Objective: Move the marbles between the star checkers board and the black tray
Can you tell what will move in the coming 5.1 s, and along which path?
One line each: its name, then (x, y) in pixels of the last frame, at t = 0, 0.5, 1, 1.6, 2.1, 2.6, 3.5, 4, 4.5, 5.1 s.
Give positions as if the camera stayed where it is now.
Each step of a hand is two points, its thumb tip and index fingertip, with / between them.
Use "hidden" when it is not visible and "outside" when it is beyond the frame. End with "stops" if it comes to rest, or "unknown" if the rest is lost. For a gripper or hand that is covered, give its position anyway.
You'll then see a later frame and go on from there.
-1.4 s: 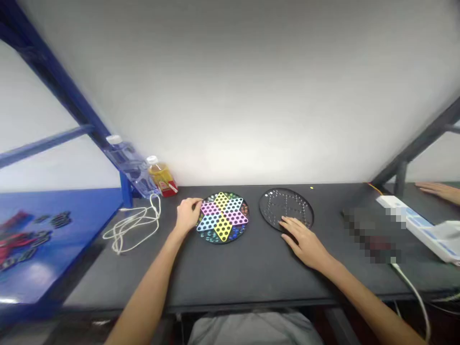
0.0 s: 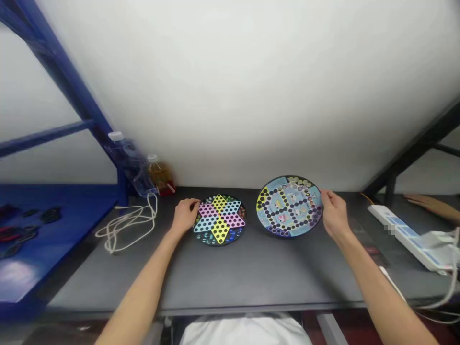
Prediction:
round black tray: (290, 206) (292, 197) (278, 208) (282, 207) (301, 199) (308, 197) (286, 208) stops
bunch of red marbles: (241, 211) (241, 211) (241, 211) (241, 211) (241, 211) (241, 211) (241, 211) (241, 211) (249, 209) (259, 208)
right hand: (322, 193)/(316, 195) (324, 199)/(319, 195) (287, 232)/(281, 232) (295, 226)/(291, 228) (331, 215)/(329, 212) (338, 213)/(338, 210) (291, 231)/(288, 232) (249, 215)/(247, 215) (250, 213)/(248, 214) (260, 201)/(258, 201)

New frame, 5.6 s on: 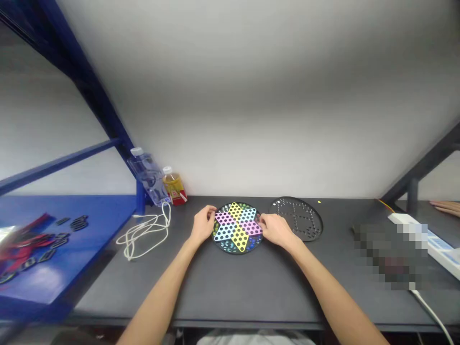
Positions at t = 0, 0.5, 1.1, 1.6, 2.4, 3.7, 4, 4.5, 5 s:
bunch of red marbles: (271, 217) (271, 218) (271, 218) (271, 218) hidden hidden hidden (292, 208) hidden
left hand: (214, 213)/(217, 211) (215, 214)/(218, 212) (234, 226)/(241, 225) (232, 222)/(238, 215) (226, 216)/(230, 211) (222, 214)/(226, 212) stops
right hand: (262, 223)/(263, 225) (267, 207)/(267, 217) (260, 222)/(260, 224) (267, 211)/(267, 215) (258, 221)/(259, 222) (257, 220)/(260, 217) (257, 218)/(260, 218) (293, 196)/(289, 203) (287, 204)/(291, 200)

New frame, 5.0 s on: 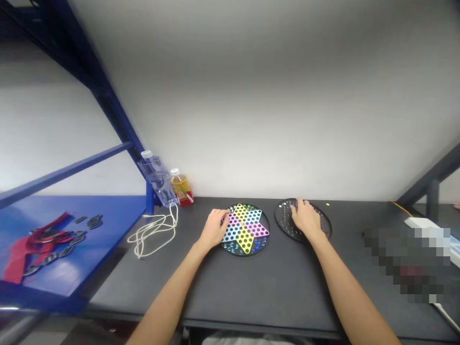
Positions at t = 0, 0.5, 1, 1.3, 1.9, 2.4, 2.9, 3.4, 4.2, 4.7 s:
bunch of blue marbles: (259, 243) (259, 243) (259, 243) (259, 243) (263, 238) (267, 232) (264, 234) (261, 235) (262, 230) (263, 227)
right hand: (294, 205)/(298, 201) (262, 240)/(263, 237) (267, 226)/(263, 225) (260, 226)/(264, 231) (258, 240)/(264, 241) (264, 226)/(264, 232) (253, 240)/(259, 246) (257, 236)/(258, 238) (261, 237)/(267, 240) (260, 225)/(259, 230)

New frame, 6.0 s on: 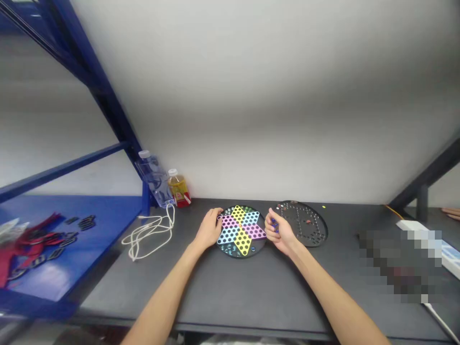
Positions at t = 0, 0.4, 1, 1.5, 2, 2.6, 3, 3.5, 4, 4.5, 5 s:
star checkers board: (241, 230) (241, 230) (241, 230) (241, 230) (241, 230) (241, 230) (239, 232) (233, 243) stops
bunch of blue marbles: (274, 223) (279, 220) (286, 216) (292, 214) (279, 210) stops
bunch of green marbles: (247, 210) (247, 210) (247, 210) (247, 210) (247, 210) (247, 210) (247, 210) (247, 210) (259, 239) (269, 226) (261, 235)
left hand: (221, 219)/(225, 212) (221, 219)/(225, 213) (221, 219)/(225, 213) (222, 219)/(226, 216) (221, 218)/(226, 216) (215, 220)/(223, 214) (217, 217)/(224, 212) (231, 215)/(231, 208) (220, 208)/(221, 208) stops
right hand: (271, 210)/(270, 223) (254, 244)/(257, 246) (285, 205)/(283, 214) (292, 210)/(297, 212) (300, 205)/(300, 205) (264, 226)/(262, 228) (259, 228)/(264, 236) (259, 237)/(259, 236) (261, 240)/(263, 243) (265, 221)/(265, 225) (261, 237)/(262, 235)

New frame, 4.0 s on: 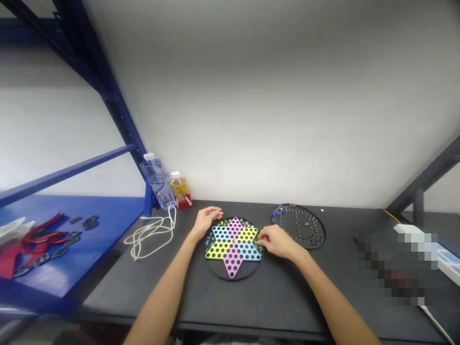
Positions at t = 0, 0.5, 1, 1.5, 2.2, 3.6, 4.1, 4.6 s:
bunch of green marbles: (258, 241) (268, 227) (260, 237) (261, 229) (269, 231) (259, 230) (260, 233) (264, 232)
right hand: (260, 242)/(262, 245) (265, 224)/(265, 227) (260, 239)/(261, 237) (260, 227)/(265, 234) (266, 223)/(265, 229) (258, 229)/(264, 237) (258, 233)/(260, 237) (262, 228)/(267, 239)

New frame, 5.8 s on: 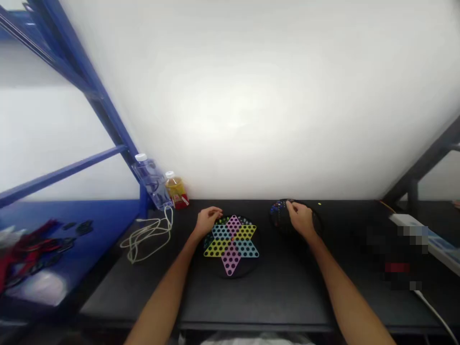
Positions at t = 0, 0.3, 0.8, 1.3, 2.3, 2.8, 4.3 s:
star checkers board: (231, 243) (231, 243) (231, 243) (233, 243) (234, 255) stops
bunch of green marbles: hidden hidden (289, 218) (300, 218) stops
bunch of clear marbles: hidden hidden (246, 221) (246, 221) (263, 221) (254, 229) (259, 223)
left hand: (221, 213)/(223, 212) (221, 213)/(223, 212) (221, 213)/(223, 212) (224, 216)/(227, 216) (228, 215)/(230, 217) stops
right hand: (287, 203)/(291, 215) (289, 211)/(294, 217) (294, 205)/(296, 203) (258, 226)/(255, 227) (263, 219)/(262, 217) (257, 232)/(252, 231) (256, 220)/(262, 229)

